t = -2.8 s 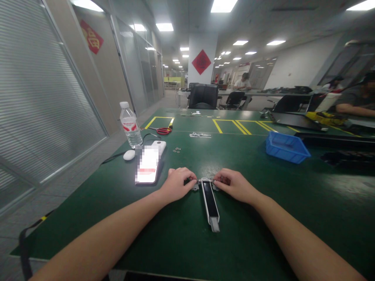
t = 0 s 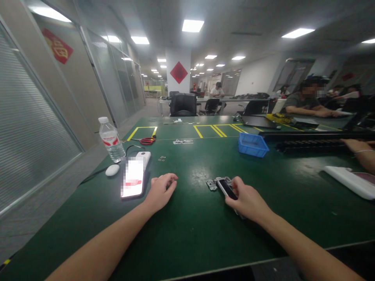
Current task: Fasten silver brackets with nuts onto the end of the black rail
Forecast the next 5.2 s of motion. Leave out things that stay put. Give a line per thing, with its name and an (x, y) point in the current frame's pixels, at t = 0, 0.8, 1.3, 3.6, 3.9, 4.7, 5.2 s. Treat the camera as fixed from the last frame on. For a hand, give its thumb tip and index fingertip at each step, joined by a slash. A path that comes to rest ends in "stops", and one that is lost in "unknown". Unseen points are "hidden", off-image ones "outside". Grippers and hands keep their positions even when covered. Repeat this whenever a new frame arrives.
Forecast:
black rail with silver edges: (230, 194) (335, 194) (338, 195) (330, 190) (332, 192) (338, 186) (342, 181)
silver bracket: (212, 185) (306, 181) stops
silver bracket: (229, 181) (322, 180) hidden hidden hidden hidden hidden
left hand: (175, 182)/(178, 181) (179, 183)/(180, 181) (178, 184)/(180, 182) (178, 186)/(180, 188) stops
right hand: (228, 196)/(232, 191) (332, 195)/(345, 192) (322, 178)/(324, 177) (314, 185)/(311, 178) (317, 184)/(305, 175) unknown

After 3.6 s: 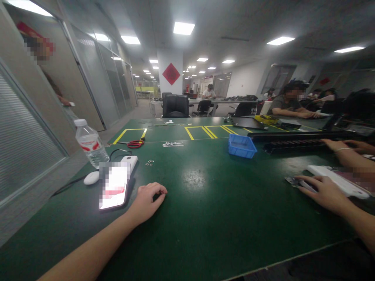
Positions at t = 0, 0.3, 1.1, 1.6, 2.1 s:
black rail with silver edges: (313, 190) (315, 192) (321, 186) (324, 182) (318, 190)

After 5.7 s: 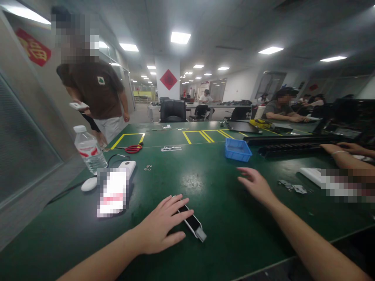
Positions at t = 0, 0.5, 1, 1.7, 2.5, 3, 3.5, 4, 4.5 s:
black rail with silver edges: (190, 221) (186, 224) (185, 225) (184, 226) (181, 226) (179, 228) (182, 227) stops
silver bracket: (285, 185) (285, 185) (246, 177) (205, 168) (172, 180) (143, 191) (146, 195) (149, 198) (147, 198)
silver bracket: (299, 189) hidden hidden hidden hidden (151, 187) hidden hidden hidden
left hand: (183, 236)/(195, 214) (184, 238)/(191, 220) (184, 247)/(192, 222) (182, 250)/(191, 223) (181, 259)/(193, 233) (181, 258)/(192, 240) (159, 201)/(164, 189) (152, 200)/(156, 188) (151, 198)/(152, 186)

